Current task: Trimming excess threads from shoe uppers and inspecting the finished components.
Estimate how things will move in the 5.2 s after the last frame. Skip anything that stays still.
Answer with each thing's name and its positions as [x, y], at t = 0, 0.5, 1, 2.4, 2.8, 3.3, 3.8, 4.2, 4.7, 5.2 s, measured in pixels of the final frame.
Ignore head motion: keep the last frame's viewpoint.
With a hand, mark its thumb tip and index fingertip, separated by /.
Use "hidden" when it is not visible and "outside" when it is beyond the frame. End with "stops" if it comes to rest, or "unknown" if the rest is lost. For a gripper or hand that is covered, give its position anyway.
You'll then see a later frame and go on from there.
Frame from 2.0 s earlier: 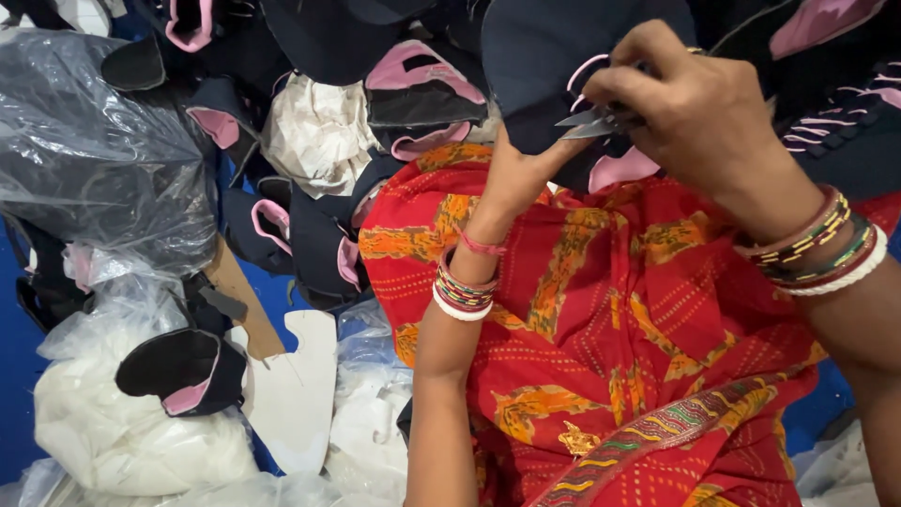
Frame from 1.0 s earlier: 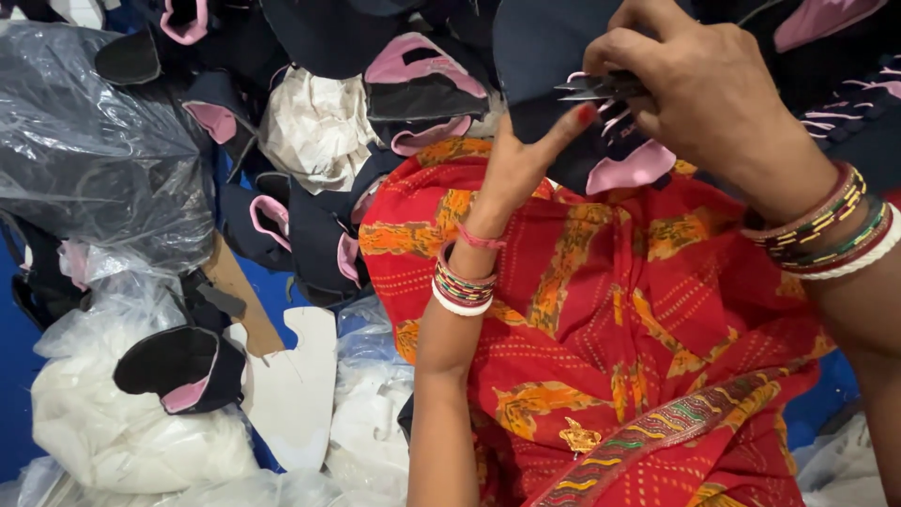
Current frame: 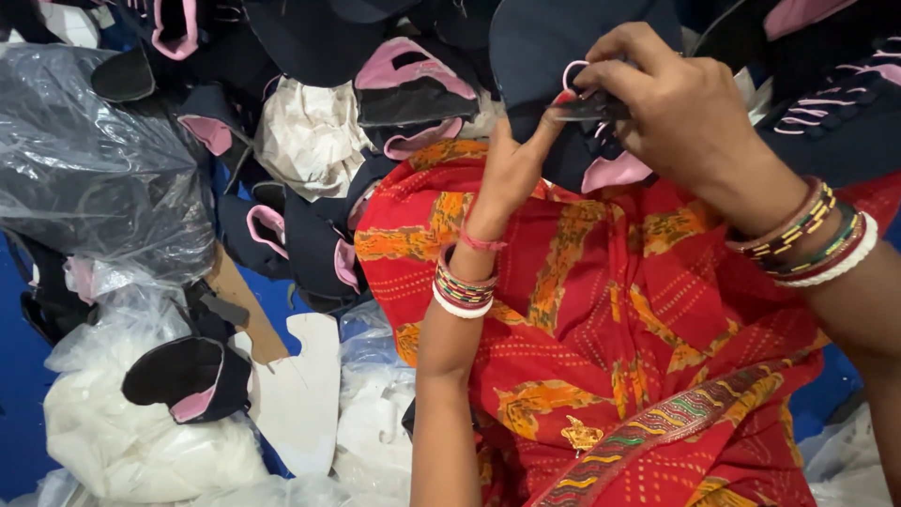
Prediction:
navy shoe upper with pink laces: [584, 73] [593, 72] [589, 68] [597, 70] [596, 73] [596, 74] [603, 75] [604, 75] [599, 74] [610, 78]
black thread snips: [591, 110] [610, 101] [711, 69] [648, 115] [719, 86] [680, 130] [644, 144] [686, 124] [673, 145] [644, 144]
left hand: [559, 105]/[570, 102] [567, 104]/[576, 107] [559, 95]/[568, 102] [569, 95]/[574, 108] [583, 115]/[580, 106] [573, 106]/[577, 107] [575, 106]/[581, 102] [581, 115]/[580, 98] [578, 115]/[577, 97] [590, 122]/[587, 112]
right hand: [615, 104]/[594, 85] [609, 114]/[616, 75] [670, 52]/[664, 47] [647, 126]/[638, 101] [680, 82]/[684, 68] [645, 115]/[655, 103] [646, 137]/[635, 114] [653, 110]/[671, 101] [648, 130]/[651, 116] [653, 128]/[649, 113]

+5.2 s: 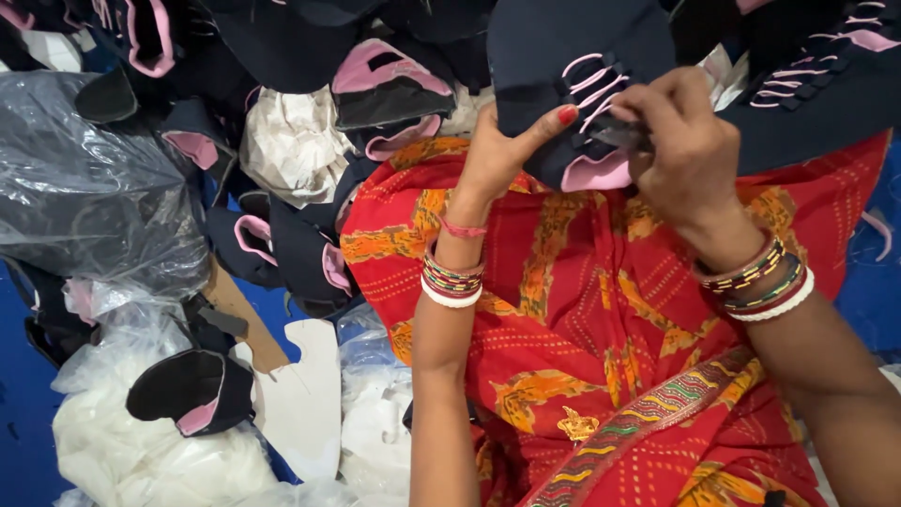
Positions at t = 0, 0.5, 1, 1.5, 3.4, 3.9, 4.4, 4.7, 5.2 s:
navy shoe upper with pink laces: [583, 73] [591, 83] [594, 76] [586, 109] hidden hidden hidden hidden hidden
navy shoe upper with pink laces: [798, 92] [798, 92] [798, 92] [798, 92] [798, 92] [819, 120] [895, 75] [444, 91] [495, 125]
black thread snips: [619, 135] [710, 103] [699, 41] [711, 13] hidden hidden hidden [716, 71] [719, 32]
left hand: [566, 117]/[564, 108] [549, 108]/[550, 112] [476, 88]/[528, 72] [492, 120]/[513, 73] [520, 108]/[529, 80] [528, 108]/[539, 80] [574, 149]/[556, 81] [553, 141]/[534, 103] [492, 156]/[499, 100]
right hand: [627, 119]/[621, 105] [646, 97]/[671, 87] [691, 43]/[659, 59] [704, 25]/[678, 49] unknown

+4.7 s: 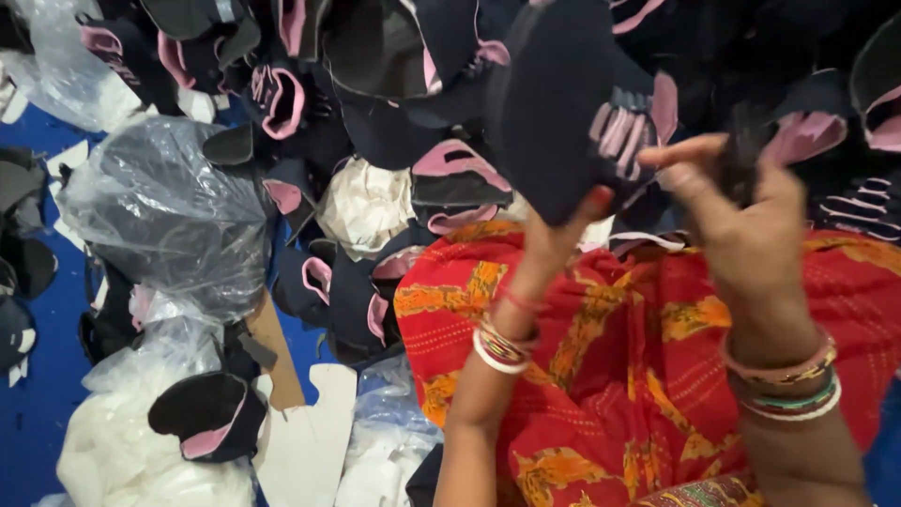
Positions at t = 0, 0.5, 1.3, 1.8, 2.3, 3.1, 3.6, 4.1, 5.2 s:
navy shoe upper with pink laces: [574, 113] [604, 134] [597, 147] [608, 142] [596, 142] [611, 145] [615, 159] [620, 158] [625, 161]
black thread snips: [741, 155] [745, 138] [628, 222] [695, 201] [678, 187] [669, 194] [640, 225] [657, 208] [644, 175]
left hand: [608, 201]/[595, 172] [554, 206]/[565, 168] [562, 215]/[570, 172] [597, 227]/[595, 182] [588, 223]/[592, 179] [596, 226]/[586, 181] [595, 237]/[585, 177] [595, 211]/[586, 184] [594, 205]/[591, 184]
right hand: [675, 170]/[667, 157] [698, 150]/[699, 122] [649, 209]/[640, 186] [678, 172]/[685, 172] [658, 159]/[673, 159] [665, 189]/[663, 169] [650, 226]/[650, 192] [639, 219]/[638, 195] [632, 173]/[639, 154]

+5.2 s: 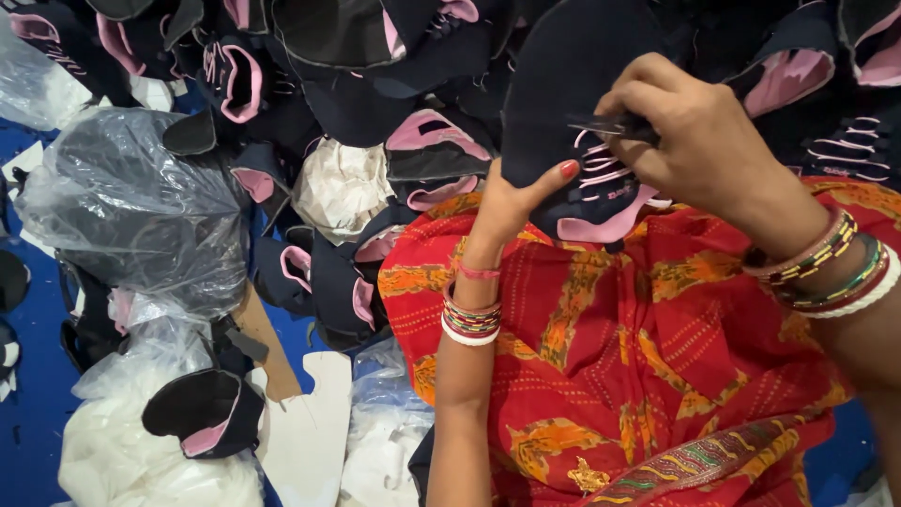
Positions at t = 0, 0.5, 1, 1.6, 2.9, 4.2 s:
black thread snips: [619, 130] [636, 137] [610, 167] [684, 144] [638, 189] [719, 145]
left hand: [570, 167]/[565, 144] [556, 154]/[558, 141] [566, 160]/[566, 158] [549, 156]/[550, 139] [572, 164]/[566, 154] [536, 147]/[542, 127]
right hand: [606, 129]/[613, 106] [621, 144]/[613, 115] [626, 173]/[613, 147] [642, 137]/[648, 127] [616, 178]/[622, 160] [670, 141]/[686, 132]

